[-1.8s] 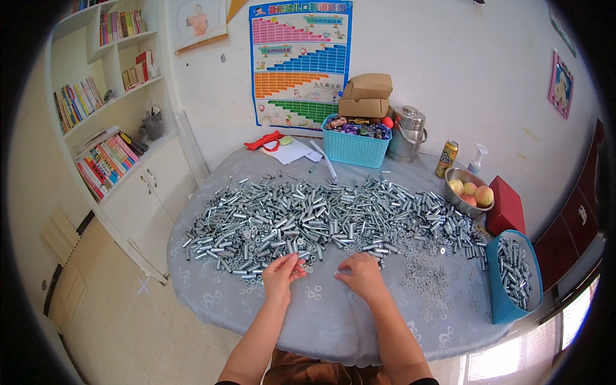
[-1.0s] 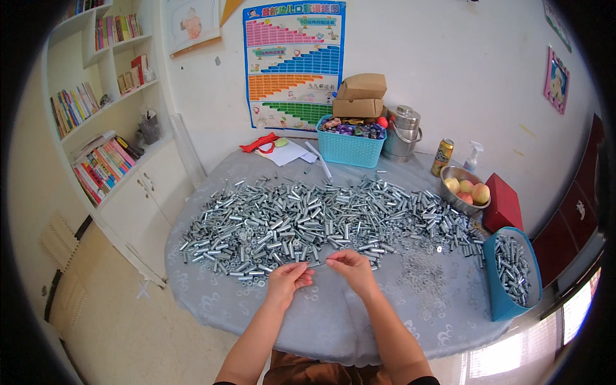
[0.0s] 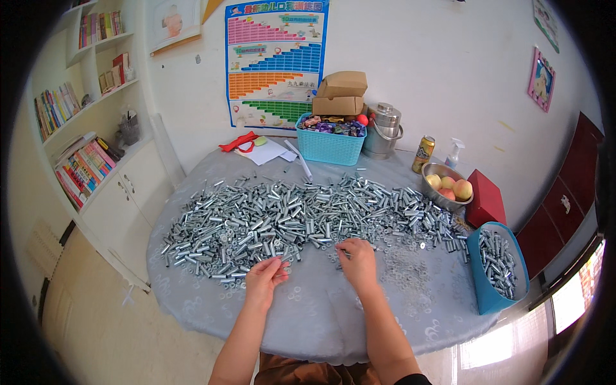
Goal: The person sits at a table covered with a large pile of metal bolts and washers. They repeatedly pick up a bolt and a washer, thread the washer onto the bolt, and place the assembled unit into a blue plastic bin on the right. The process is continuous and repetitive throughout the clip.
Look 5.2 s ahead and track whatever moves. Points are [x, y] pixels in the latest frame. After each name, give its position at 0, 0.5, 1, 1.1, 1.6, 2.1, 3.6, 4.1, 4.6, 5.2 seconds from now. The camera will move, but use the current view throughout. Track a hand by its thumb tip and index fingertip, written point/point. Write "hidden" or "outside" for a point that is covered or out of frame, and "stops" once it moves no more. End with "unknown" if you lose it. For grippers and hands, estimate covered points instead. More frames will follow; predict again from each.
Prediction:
silver expansion bolt: [284, 261] [288, 260] [297, 265] [297, 265] [296, 264] [295, 262] [294, 262] [299, 266] [357, 241] hidden
left hand: [276, 262]/[279, 258] [279, 262]/[282, 259] [286, 266]/[289, 265] [287, 267]/[290, 265] [286, 267]/[291, 267] [284, 266]/[289, 265] [283, 263]/[285, 263] [288, 266]/[289, 264] [283, 264]/[286, 261] [256, 255]/[258, 251]
right hand: [342, 252]/[342, 244] [326, 261]/[328, 255] [313, 258]/[312, 256] [313, 259]/[312, 257] [336, 250]/[337, 246] [320, 259]/[319, 251] [317, 255]/[307, 259] [312, 259]/[309, 263] [355, 246]/[357, 239] [312, 266]/[305, 254]

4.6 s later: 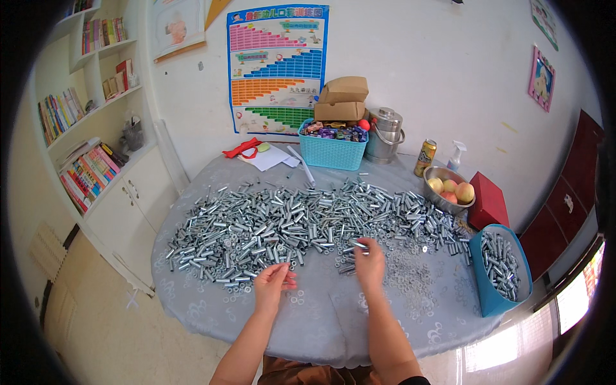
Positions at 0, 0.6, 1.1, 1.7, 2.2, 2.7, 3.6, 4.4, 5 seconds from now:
silver expansion bolt: hidden hidden [313, 258] [312, 262] [295, 271] [291, 269] [292, 270] [292, 274] [289, 267]
left hand: [286, 268]/[289, 265] [260, 260]/[261, 256] [297, 242]/[298, 238] [276, 249]/[273, 247] [274, 267]/[270, 262] [281, 271]/[281, 268] [281, 272]/[282, 270] [284, 275]/[287, 273] [279, 273]/[283, 269]
right hand: [357, 250]/[359, 244] [315, 270]/[307, 259] [318, 265]/[317, 262] [313, 267]/[314, 259] [305, 276]/[303, 267] [303, 274]/[303, 265] [308, 270]/[310, 267] [303, 271]/[304, 264] [338, 263]/[341, 259]

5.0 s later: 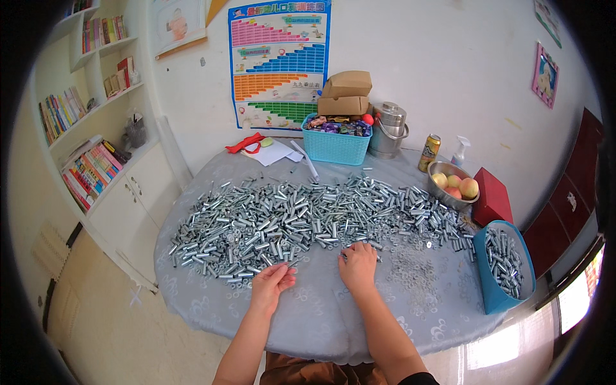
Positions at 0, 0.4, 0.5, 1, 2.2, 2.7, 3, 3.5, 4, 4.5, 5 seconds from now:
left hand: [282, 269]/[286, 265] [282, 268]/[286, 265] [282, 268]/[285, 264] [270, 263]/[274, 260] [288, 271]/[292, 269] [286, 270]/[291, 270] unknown
right hand: [341, 258]/[345, 254] [333, 261]/[336, 257] [332, 260]/[333, 255] [300, 277]/[294, 266] [314, 261]/[312, 259] [338, 250]/[339, 246] [343, 260]/[346, 255] [316, 264]/[317, 256] [317, 258]/[315, 267] [317, 257]/[311, 265] [313, 262]/[309, 259]

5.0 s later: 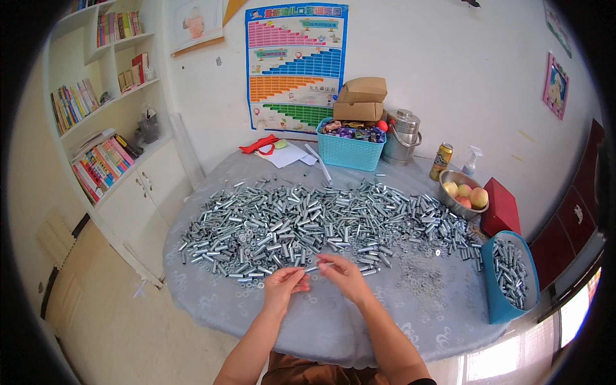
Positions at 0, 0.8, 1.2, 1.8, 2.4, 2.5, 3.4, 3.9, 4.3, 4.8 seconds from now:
silver expansion bolt: [310, 269] [373, 245] hidden hidden hidden hidden hidden hidden hidden hidden
silver expansion bolt: hidden hidden hidden [283, 269] [292, 275] [293, 280] [298, 273] [273, 281] [283, 283] [286, 282]
left hand: [300, 272]/[302, 269] [268, 262]/[272, 260] [252, 256]/[256, 254] [289, 270]/[284, 265] [297, 277]/[293, 274] [298, 282]/[294, 278] [296, 283]/[292, 267] [272, 282]/[265, 272] [276, 282]/[274, 276] [278, 282]/[277, 279]
right hand: [324, 265]/[320, 262] [373, 247]/[375, 238] [334, 266]/[332, 257] [334, 247]/[338, 244] [326, 259]/[330, 249] [324, 262]/[327, 252] [306, 280]/[306, 274] [309, 294]/[312, 289] [303, 286]/[303, 283] [301, 283]/[300, 280]

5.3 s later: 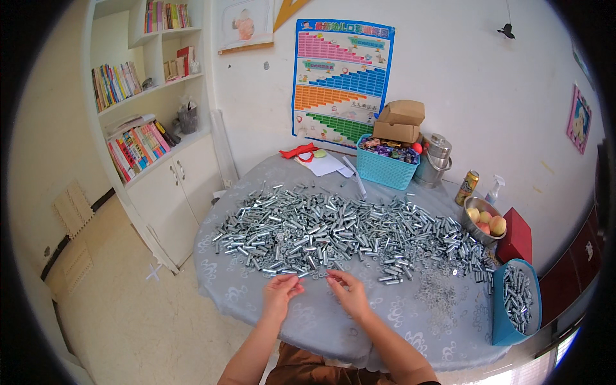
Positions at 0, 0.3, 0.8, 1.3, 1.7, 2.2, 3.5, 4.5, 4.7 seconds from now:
silver expansion bolt: [302, 275] [294, 274] [296, 274] [301, 277] [303, 279] [303, 278] [306, 283] [306, 282] [312, 286]
right hand: [330, 283]/[329, 275] [332, 287]/[332, 280] [329, 284]/[330, 280] [320, 284]/[323, 280] [321, 277]/[321, 277] [323, 276]/[323, 274] [322, 278]/[321, 285] [326, 275]/[319, 277] [316, 286]/[310, 278]

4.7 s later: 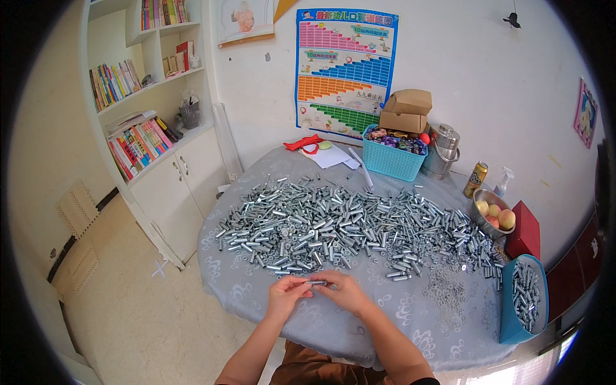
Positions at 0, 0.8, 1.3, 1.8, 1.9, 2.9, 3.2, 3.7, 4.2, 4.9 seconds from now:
silver expansion bolt: hidden hidden hidden hidden hidden [321, 240] [314, 253] [319, 268] [329, 272] [323, 266]
left hand: [305, 284]/[305, 280] [289, 274]/[292, 272] [302, 259]/[299, 256] [321, 243]/[319, 240] [327, 244]/[325, 242] [331, 241]/[327, 240] [315, 253]/[311, 243] [311, 267]/[310, 260] [321, 274]/[322, 268] [312, 270]/[315, 266]
right hand: [320, 283]/[314, 275] [346, 271]/[344, 263] [345, 270]/[342, 267] [345, 269]/[342, 266] [346, 269]/[342, 267] [347, 266]/[346, 261] [342, 263]/[347, 251] [333, 275]/[334, 259] [330, 275]/[331, 262] [336, 276]/[342, 273]

